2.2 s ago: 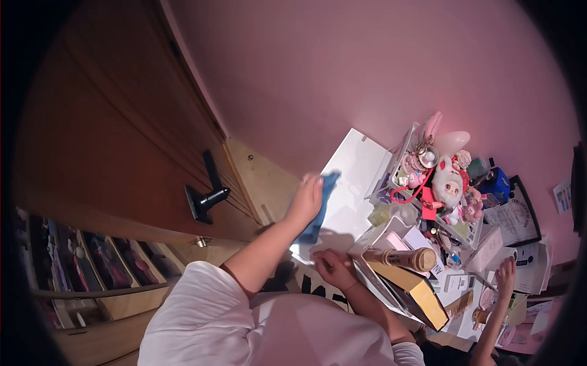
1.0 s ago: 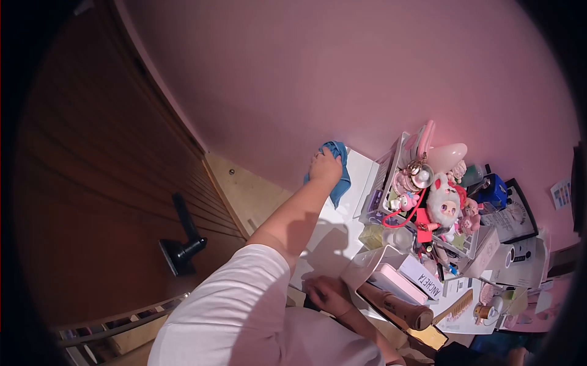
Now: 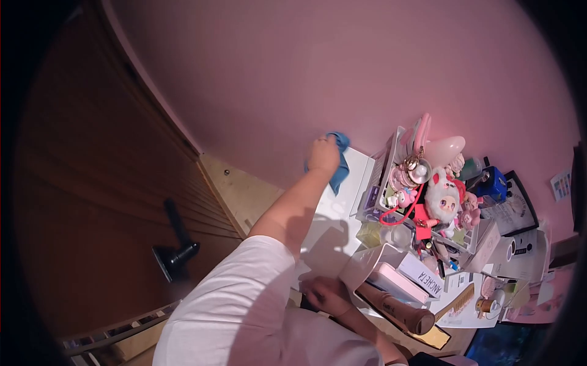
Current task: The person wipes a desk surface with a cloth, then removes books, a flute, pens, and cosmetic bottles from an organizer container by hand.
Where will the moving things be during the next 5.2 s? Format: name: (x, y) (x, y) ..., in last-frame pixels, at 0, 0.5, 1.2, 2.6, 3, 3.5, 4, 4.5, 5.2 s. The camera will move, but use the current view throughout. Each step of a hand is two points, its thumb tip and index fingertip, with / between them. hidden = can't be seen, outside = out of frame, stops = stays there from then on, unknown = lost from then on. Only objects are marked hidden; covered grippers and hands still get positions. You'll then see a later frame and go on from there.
blue cleaning cloth: (338, 165) (333, 173) (301, 249) (301, 231) (285, 256) (295, 255) (288, 268) (301, 257) (344, 162)
left hand: (337, 146)/(331, 138) (360, 176)/(364, 163) (329, 257)/(338, 241) (297, 216)/(289, 209) (287, 256)/(281, 238) (328, 271)/(337, 253) (322, 284)/(331, 270) (283, 240)/(289, 222) (356, 183)/(360, 167)
right hand: (307, 290)/(303, 284) (309, 293)/(305, 289) (309, 299)/(306, 294) (308, 292)/(306, 288) (314, 299)/(311, 295) (331, 301)/(329, 294) (329, 305)/(327, 301) (334, 309)/(332, 306) (320, 297)/(318, 289)

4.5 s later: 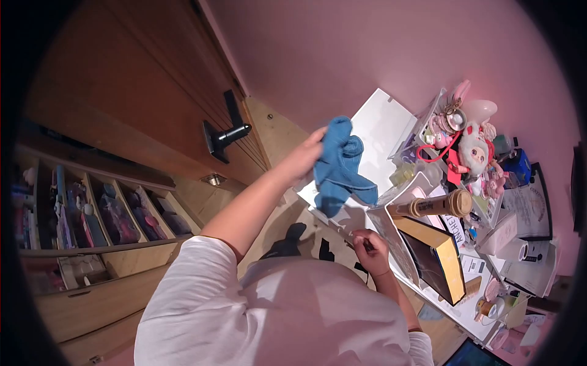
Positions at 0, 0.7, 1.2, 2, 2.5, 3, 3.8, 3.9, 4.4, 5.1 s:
blue cleaning cloth: (341, 167) (390, 104) (395, 97) (392, 103) (387, 114) (394, 95) (370, 129) (362, 137) (361, 142) (388, 120)
left hand: (330, 143)/(336, 133) (398, 130)/(403, 119) (407, 114)/(413, 107) (401, 132)/(407, 129) (392, 133)/(399, 128) (403, 115)/(411, 113) (370, 161)/(382, 158) (363, 167)/(373, 164) (359, 136)/(363, 128) (392, 144)/(400, 143)
right hand: (356, 238)/(355, 235) (345, 225)/(345, 215) (343, 224)/(343, 215) (342, 224)/(343, 217) (343, 223)/(344, 216) (339, 205)/(342, 189) (357, 181)/(362, 172) (358, 180)/(363, 170) (353, 171)/(374, 157) (359, 173)/(371, 157)

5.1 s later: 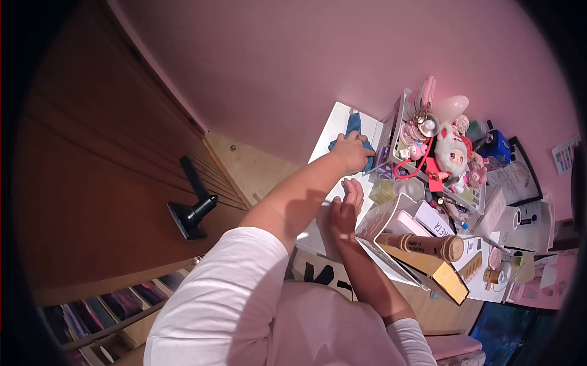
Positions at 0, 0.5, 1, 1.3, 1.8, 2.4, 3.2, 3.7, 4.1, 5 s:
blue cleaning cloth: (356, 142) (349, 145) (355, 184) (369, 181) (359, 203) stops
white organizer bin with books and flute: (411, 243) (411, 243) (411, 243) (411, 243) (411, 243) (411, 243) (415, 244) (432, 255) (444, 256) (442, 255)
left hand: (364, 160)/(371, 156) (355, 154)/(362, 151) (352, 198)/(359, 186) (365, 183)/(363, 169) (361, 182)/(352, 177) (365, 175)/(364, 166) (383, 219)/(388, 213) (397, 229)/(399, 227) (412, 233)/(409, 222) (368, 180)/(368, 168)
right hand: (337, 201)/(346, 182) (345, 202)/(346, 189) (338, 217)/(343, 209) (333, 223)/(350, 201) (343, 211)/(360, 196) (331, 227)/(345, 207) (438, 280)/(437, 267) (454, 280)/(452, 272) (462, 278)/(460, 269) (361, 210)/(368, 195)

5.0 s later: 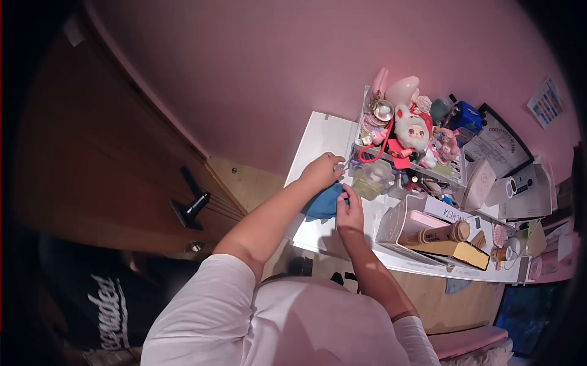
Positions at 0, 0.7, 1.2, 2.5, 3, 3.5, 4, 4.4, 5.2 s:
blue cleaning cloth: (324, 201) (324, 196) (318, 193) (318, 183) (318, 182) (323, 156) (330, 150) (325, 153) (326, 159)
left hand: (342, 172)/(342, 162) (343, 168)/(343, 165) (333, 167)/(335, 166) (334, 156)/(342, 156) (337, 161)/(344, 159) (346, 138)/(351, 133) (350, 130)/(351, 129) (332, 128)/(338, 120) (343, 144)/(352, 141)
right hand: (339, 199)/(345, 186) (330, 190)/(342, 179) (330, 173)/(343, 171) (335, 188)/(344, 175) (337, 190)/(343, 176) (337, 190)/(340, 178) (335, 184)/(346, 169) (332, 178)/(342, 165) (336, 182)/(344, 167)

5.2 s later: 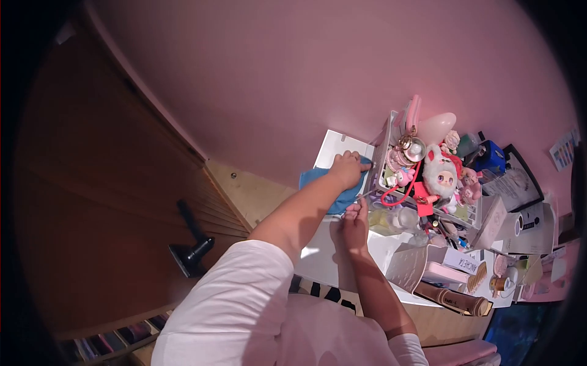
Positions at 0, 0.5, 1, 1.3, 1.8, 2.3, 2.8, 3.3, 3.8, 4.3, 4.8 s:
blue cleaning cloth: (339, 188) (342, 186) (320, 202) (323, 208) (321, 215) (316, 217) (312, 214) (341, 185) (331, 174) (336, 173) (340, 172)
thin white cable: (366, 194) (363, 196) (361, 201) (354, 210) (360, 207) (368, 202) (367, 202) (365, 183) stops
left hand: (359, 171)/(369, 168) (360, 159)/(364, 152) (357, 194)/(361, 191) (340, 180)/(343, 172) (343, 199)/(352, 189) (358, 200)/(361, 195) (361, 201)/(361, 197) (353, 150)/(353, 145) (322, 144)/(322, 138) (354, 158)/(350, 142) (358, 158)/(359, 144)
right hand: (349, 214)/(358, 197) (349, 210)/(360, 197) (352, 209)/(359, 197) (343, 216)/(347, 208) (345, 213)/(353, 204) (350, 214)/(359, 203) (348, 216)/(355, 207) (324, 219)/(325, 202) (318, 221)/(322, 203) (315, 224)/(320, 206) (323, 209)/(326, 197)

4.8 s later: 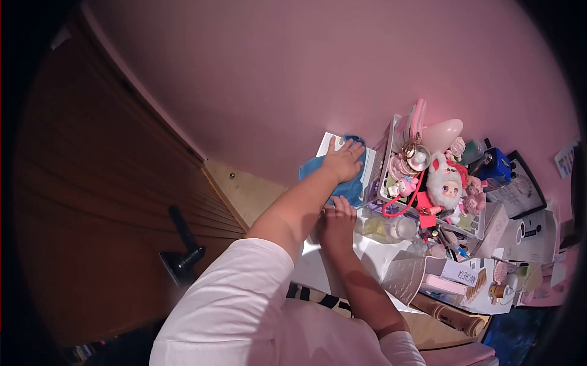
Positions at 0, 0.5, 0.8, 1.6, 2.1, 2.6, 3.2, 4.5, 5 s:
blue cleaning cloth: (339, 177) (328, 177) (318, 204) (335, 188) (338, 201) (326, 233) (321, 251) (309, 250) (299, 266)
left hand: (358, 163)/(360, 148) (337, 160)/(325, 144) (319, 178)/(314, 167) (322, 139)/(318, 140) (352, 193)/(360, 179) (340, 231)/(349, 217) (309, 219)/(312, 213) (290, 246)/(285, 228) (278, 235)/(284, 217)
right hand: (321, 217)/(325, 204) (325, 221)/(327, 204) (320, 240)/(320, 228) (312, 232)/(330, 203) (308, 243)/(333, 209) (312, 279)/(320, 257) (331, 249)/(337, 232) (295, 282)/(292, 263) (299, 293)/(292, 280)

